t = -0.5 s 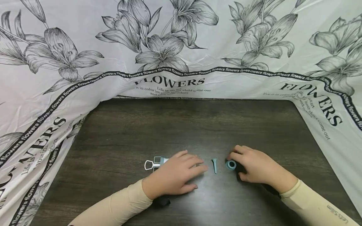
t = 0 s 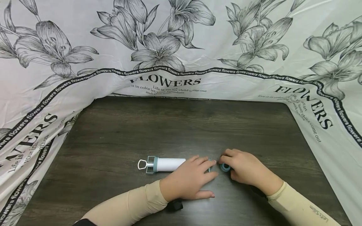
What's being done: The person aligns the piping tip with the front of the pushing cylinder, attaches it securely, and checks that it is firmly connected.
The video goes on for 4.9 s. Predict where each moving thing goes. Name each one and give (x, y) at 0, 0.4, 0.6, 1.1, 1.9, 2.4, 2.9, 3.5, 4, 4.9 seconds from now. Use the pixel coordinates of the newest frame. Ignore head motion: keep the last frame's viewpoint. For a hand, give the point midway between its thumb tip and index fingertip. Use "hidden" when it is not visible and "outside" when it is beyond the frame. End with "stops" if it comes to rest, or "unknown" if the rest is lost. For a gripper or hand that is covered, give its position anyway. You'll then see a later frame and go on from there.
long teal piping tip: (209, 167) (209, 167) (209, 167) (210, 167) (212, 167) (215, 167) (216, 169) (219, 165) (221, 165) (222, 163)
teal screw-on coupler ring: (225, 166) (225, 166) (225, 166) (224, 167) (224, 167) (223, 165) (220, 166) (221, 164) (219, 163) (218, 160)
left hand: (214, 186) (212, 180) (207, 176) (202, 169) (207, 167) (210, 172) (211, 175) (211, 169) (214, 169) (214, 167)
right hand: (226, 167) (225, 167) (226, 167) (223, 167) (224, 169) (224, 168) (220, 169) (222, 167) (221, 166) (219, 164)

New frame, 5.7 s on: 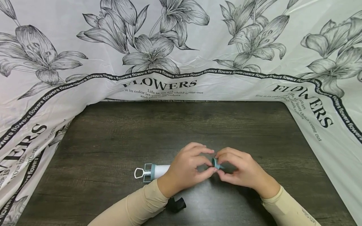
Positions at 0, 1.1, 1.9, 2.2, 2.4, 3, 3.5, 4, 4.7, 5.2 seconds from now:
white piping cylinder with plunger: (161, 172) (161, 172) (163, 172) (163, 173) (163, 174) (172, 166) (178, 159) (182, 161) (184, 164) (185, 166)
left hand: (211, 169) (185, 172) (179, 177) (177, 177) (176, 177) (187, 170) (196, 162) (201, 163) (202, 167) (203, 168)

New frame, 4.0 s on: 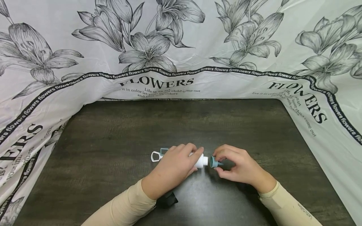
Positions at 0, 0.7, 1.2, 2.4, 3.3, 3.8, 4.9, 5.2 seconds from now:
right hand: (216, 164) (213, 166) (212, 168) (208, 166) (207, 166) (208, 166) stops

